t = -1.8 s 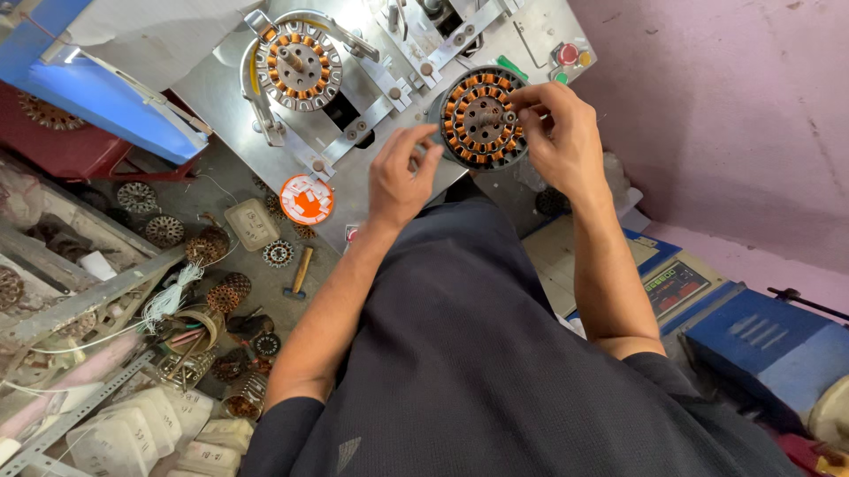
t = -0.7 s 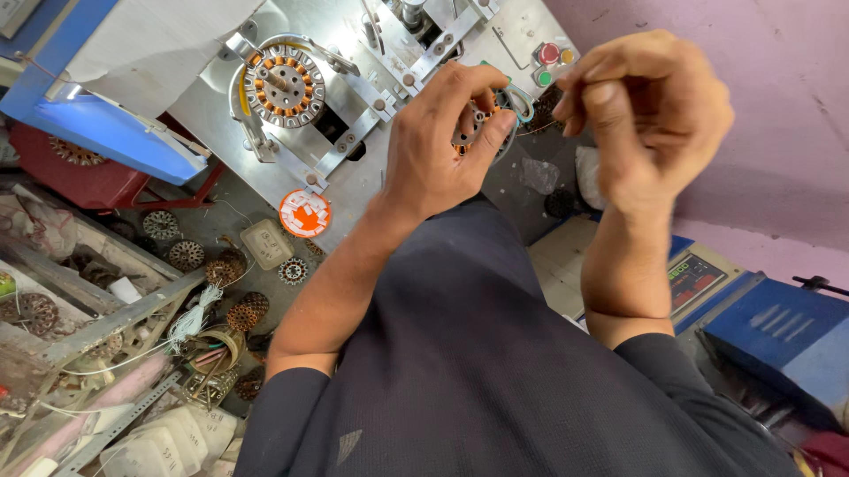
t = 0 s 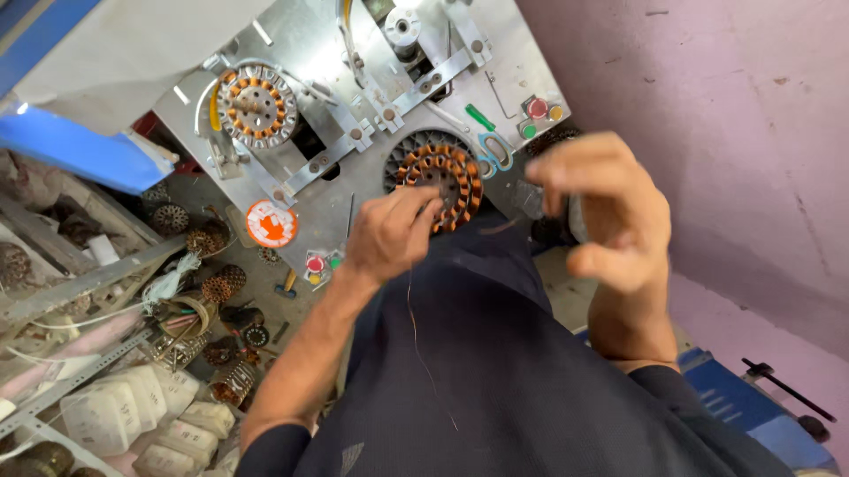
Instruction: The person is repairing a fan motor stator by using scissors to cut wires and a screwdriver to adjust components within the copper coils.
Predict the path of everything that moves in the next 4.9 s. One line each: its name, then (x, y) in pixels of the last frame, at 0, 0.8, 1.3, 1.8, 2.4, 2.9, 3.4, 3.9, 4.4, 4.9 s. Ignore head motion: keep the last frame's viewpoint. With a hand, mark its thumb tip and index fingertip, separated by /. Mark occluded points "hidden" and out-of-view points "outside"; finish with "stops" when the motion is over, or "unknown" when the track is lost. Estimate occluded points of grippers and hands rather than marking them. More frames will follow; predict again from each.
copper-wound fan stator with shaft: (439, 187) (437, 175) (392, 193) (388, 196) (388, 194) (378, 197) (376, 199) (373, 197) (353, 204) (358, 203)
left hand: (435, 203)/(433, 195) (204, 250)/(203, 244) (363, 213)/(323, 161) (389, 205)/(382, 167) (328, 217)/(338, 197) (288, 221)/(290, 204) (331, 218)/(327, 214) (350, 241)/(349, 236) (358, 209)/(363, 206) (356, 203)/(366, 204)
right hand: (565, 272)/(548, 179) (444, 226)/(433, 124) (402, 226)/(398, 138) (397, 231)/(392, 143) (406, 234)/(391, 145) (400, 244)/(386, 141) (383, 224)/(364, 196) (373, 249)/(362, 246) (402, 225)/(404, 219) (402, 210)/(411, 208)

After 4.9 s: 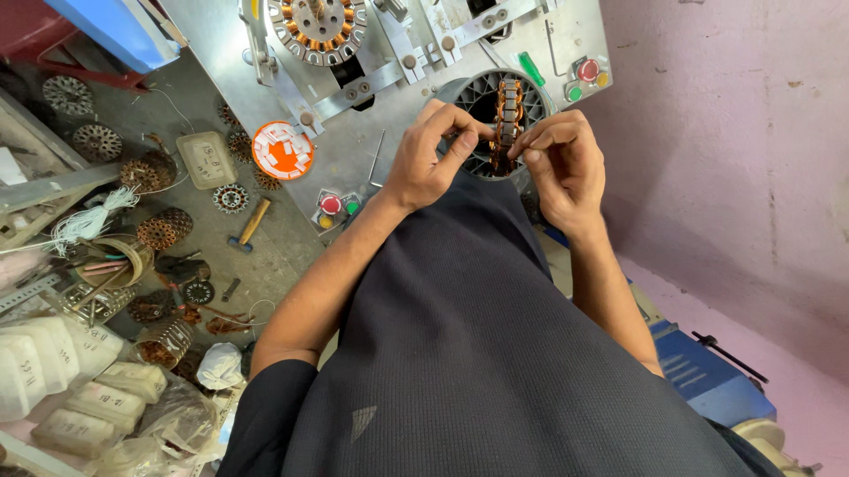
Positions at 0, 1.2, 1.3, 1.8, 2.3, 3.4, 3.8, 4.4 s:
copper-wound fan stator with shaft: (507, 126) (525, 131) (525, 131) (510, 118) (507, 114) (526, 101) (526, 106) (521, 109)
left hand: (477, 132)/(479, 137) (496, 69)/(496, 89) (528, 78)/(509, 73) (528, 145)/(530, 116) (523, 130)/(520, 122) (540, 114)/(537, 112) (529, 121)/(526, 114) (531, 122)/(525, 121)
right hand: (527, 146)/(539, 145) (568, 119)/(587, 112) (570, 130)/(587, 124) (576, 120)/(579, 106) (573, 112)/(597, 106) (578, 97)/(620, 85) (553, 136)/(551, 112) (550, 133)/(552, 123)

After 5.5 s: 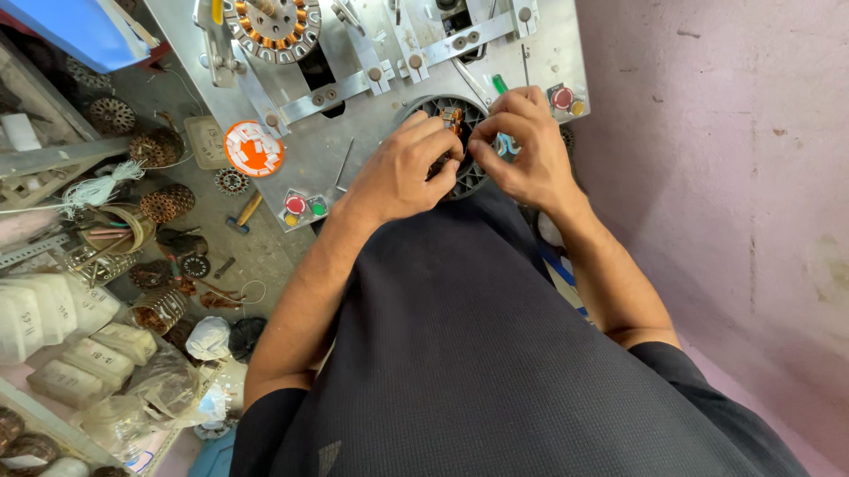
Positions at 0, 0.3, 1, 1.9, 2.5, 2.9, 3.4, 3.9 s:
copper-wound fan stator with shaft: (448, 143) (447, 141) (456, 141) (458, 146) (466, 146) (465, 144) (463, 142) (456, 144)
left hand: (453, 165)/(451, 158) (452, 163)/(449, 156) (461, 160)/(456, 151) (465, 157)/(458, 148) (463, 150)/(457, 145) (476, 129)/(473, 121) (466, 125)/(469, 105) (417, 138)/(409, 143)
right hand: (475, 164)/(477, 155) (480, 162)/(480, 153) (483, 159)/(485, 151) (499, 143)/(503, 139) (510, 139)/(515, 132) (505, 146)/(509, 136) (481, 125)/(483, 115) (470, 140)/(486, 115)

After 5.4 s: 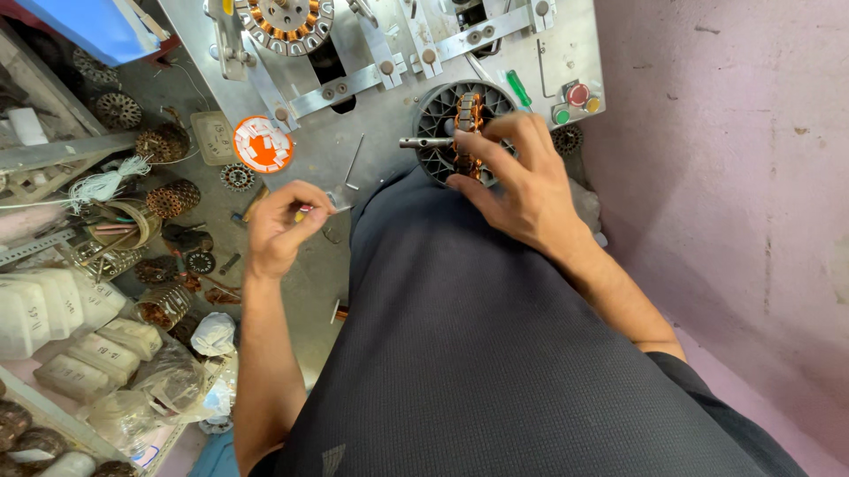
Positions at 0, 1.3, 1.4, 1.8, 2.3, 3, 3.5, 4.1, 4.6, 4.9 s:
copper-wound fan stator with shaft: (468, 138) (470, 137) (472, 137) (473, 143) (486, 142) (501, 128) (487, 127) (477, 127) (471, 128) (469, 130)
left hand: (321, 209)/(323, 207) (434, 158)/(443, 148) (437, 160)/(447, 149) (418, 141)/(420, 142) (508, 134)/(501, 126) (501, 113)/(499, 109) (500, 140)/(491, 132) (487, 136)/(484, 131) stops
right hand: (457, 183)/(464, 139) (488, 154)/(492, 151) (488, 156)/(493, 154) (496, 145)/(499, 137) (564, 131)/(577, 133) (576, 118)/(588, 109) (572, 108)/(590, 103) (552, 139)/(547, 128) (514, 124)/(517, 117) (509, 126)/(516, 120)

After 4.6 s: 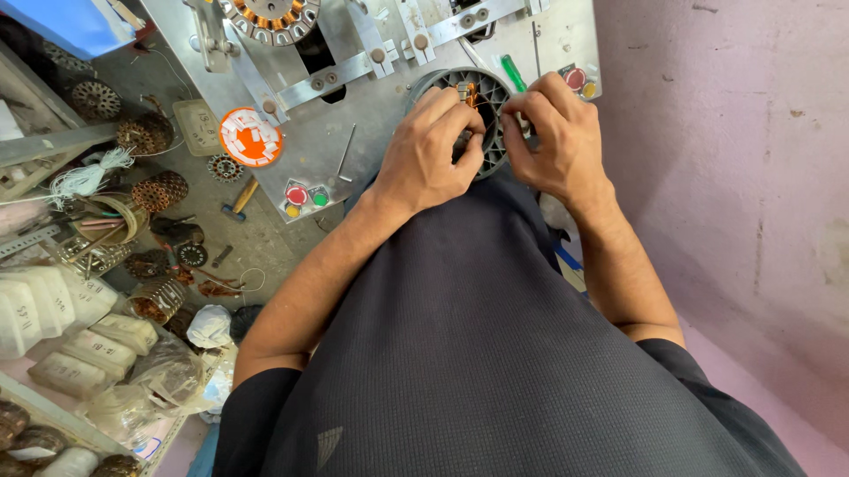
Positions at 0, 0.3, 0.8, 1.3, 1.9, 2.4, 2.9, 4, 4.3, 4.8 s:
copper-wound fan stator with shaft: (462, 127) (460, 129) (461, 131) (456, 136) (457, 138) (462, 137) (463, 136) (467, 144) (473, 144) (464, 138)
left hand: (477, 137)/(472, 133) (476, 139)/(472, 135) (474, 138)/(469, 134) (471, 146)/(469, 142) (471, 149)/(470, 142) (473, 146)/(470, 139) (475, 147)/(473, 143) (508, 118)/(488, 107) (481, 138)/(487, 123) (423, 104)/(424, 108)
right hand: (506, 122)/(509, 116) (501, 124)/(508, 118) (496, 153)/(498, 144) (500, 138)/(506, 132) (501, 139)/(507, 133) (493, 154)/(498, 148) (500, 144)/(508, 139) (494, 147)/(495, 148) (512, 120)/(510, 119) (482, 132)/(498, 118)

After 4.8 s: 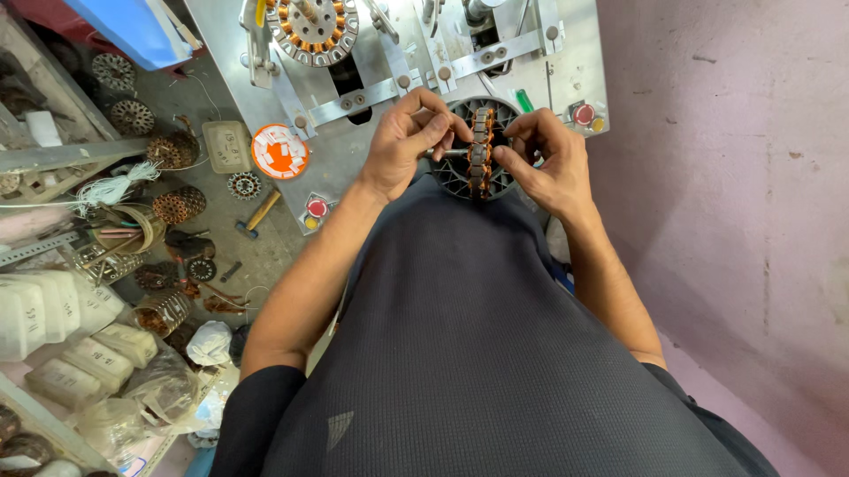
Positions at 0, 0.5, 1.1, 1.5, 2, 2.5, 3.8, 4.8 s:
blue-handled scissors: (499, 98) (499, 98) (534, 109) (569, 147) (715, 148) (602, 225) (587, 221) (589, 213)
left hand: (445, 120)/(445, 124) (450, 145)/(456, 123) (443, 155)/(439, 152) (394, 130)/(386, 121) (510, 203)/(512, 104) (510, 156)/(507, 142) (516, 149)/(510, 145) (520, 142)/(515, 137)
right hand: (497, 149)/(513, 137) (566, 124)/(573, 117) (525, 147)/(532, 134) (548, 177)/(550, 165) (645, 247)/(599, 222) (577, 298)/(567, 282) (560, 279)/(556, 271) (563, 267)/(555, 263)

